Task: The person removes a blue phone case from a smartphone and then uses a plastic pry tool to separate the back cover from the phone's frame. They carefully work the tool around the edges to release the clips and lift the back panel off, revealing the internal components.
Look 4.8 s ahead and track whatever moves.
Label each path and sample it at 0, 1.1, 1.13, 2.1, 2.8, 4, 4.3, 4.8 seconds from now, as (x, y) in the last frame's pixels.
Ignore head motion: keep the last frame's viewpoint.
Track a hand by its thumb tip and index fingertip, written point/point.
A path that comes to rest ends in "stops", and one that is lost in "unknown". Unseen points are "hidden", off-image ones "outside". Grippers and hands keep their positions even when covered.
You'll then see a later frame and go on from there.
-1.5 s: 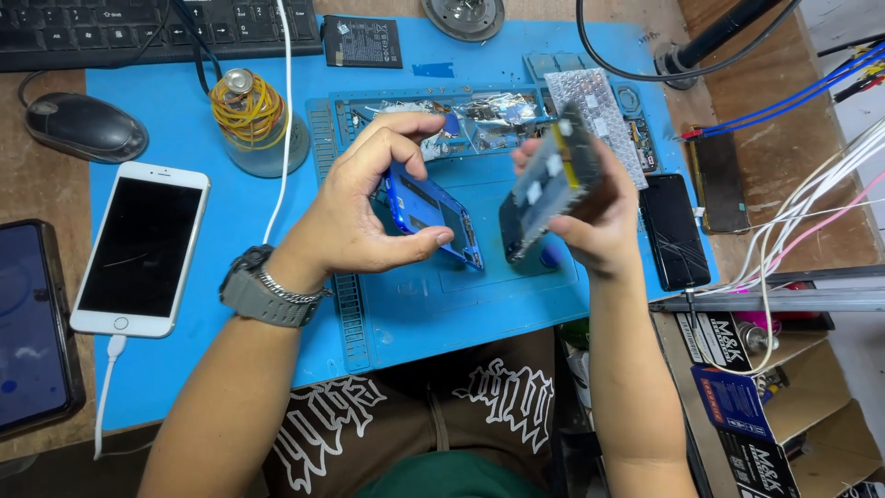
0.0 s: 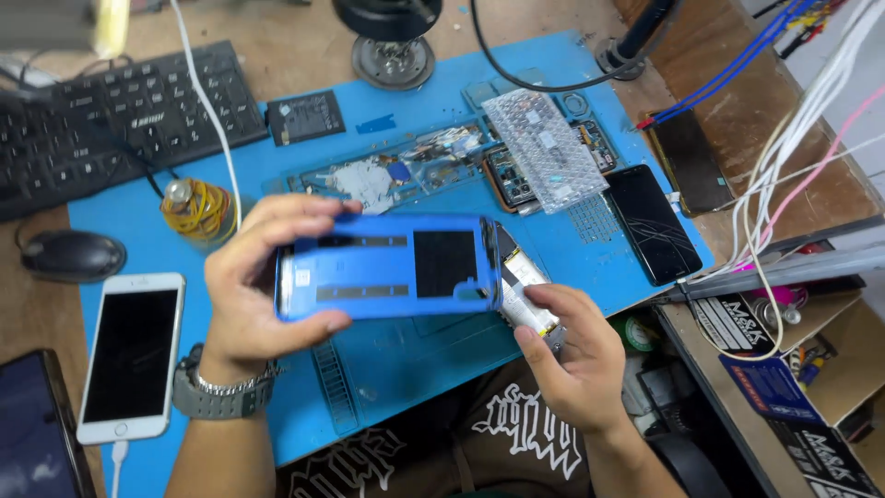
blue phone back cover: (387, 266) (362, 339) (361, 339) (367, 343) (368, 341) (368, 341) (342, 367) (327, 301)
left hand: (347, 316)/(330, 228) (363, 310)/(377, 281) (361, 307)/(375, 275) (387, 330)/(396, 326) (376, 285)/(382, 286) (356, 292)/(354, 273) (312, 320)/(308, 304) (278, 270)/(271, 257)
right hand: (526, 326)/(534, 292) (434, 268)/(425, 258) (439, 265)/(430, 257) (453, 284)/(441, 283) (554, 255)/(548, 251) stops

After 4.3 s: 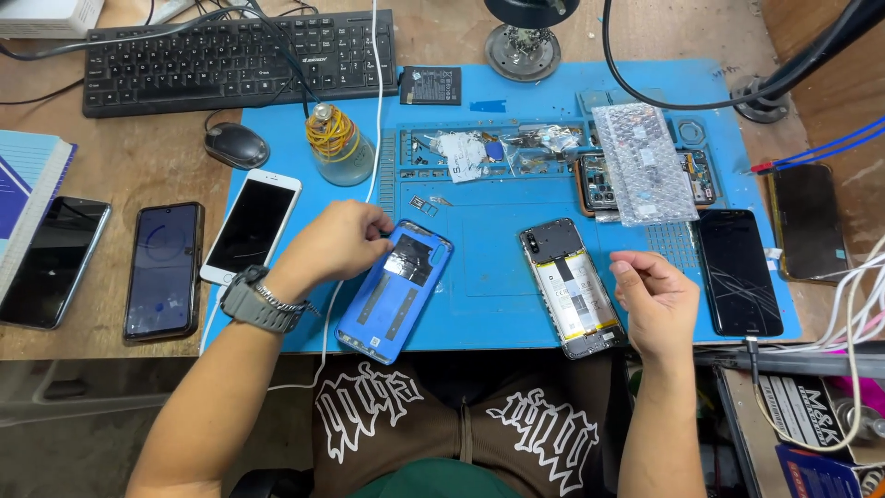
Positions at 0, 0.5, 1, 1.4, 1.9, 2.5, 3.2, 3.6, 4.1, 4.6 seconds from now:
blue phone back cover: (396, 292) (402, 236) (380, 255) (379, 260) (379, 260) (379, 260) (393, 252) (418, 208) (423, 204) (419, 198)
opened phone with exposed battery: (571, 288) (571, 288) (571, 288) (571, 288) (571, 288) (571, 288) (571, 288) (571, 288) (571, 288) (551, 291)
left hand: (386, 243)/(386, 232) (372, 197)/(371, 186) (357, 216)/(344, 204) (411, 201)/(414, 203) (417, 212)/(416, 211) (377, 238)/(382, 240) (360, 223)/(366, 206) (387, 185)/(391, 179) (411, 156)/(403, 162) (431, 199)/(427, 201)
right hand: (619, 265)/(616, 256) (618, 264)/(616, 255) (617, 262)/(615, 253) (619, 264)/(616, 255) (618, 264)/(616, 255) (618, 262)/(616, 253) (616, 262)/(614, 253) (615, 261)/(614, 252) (595, 274)/(610, 257) (538, 317)/(554, 246)

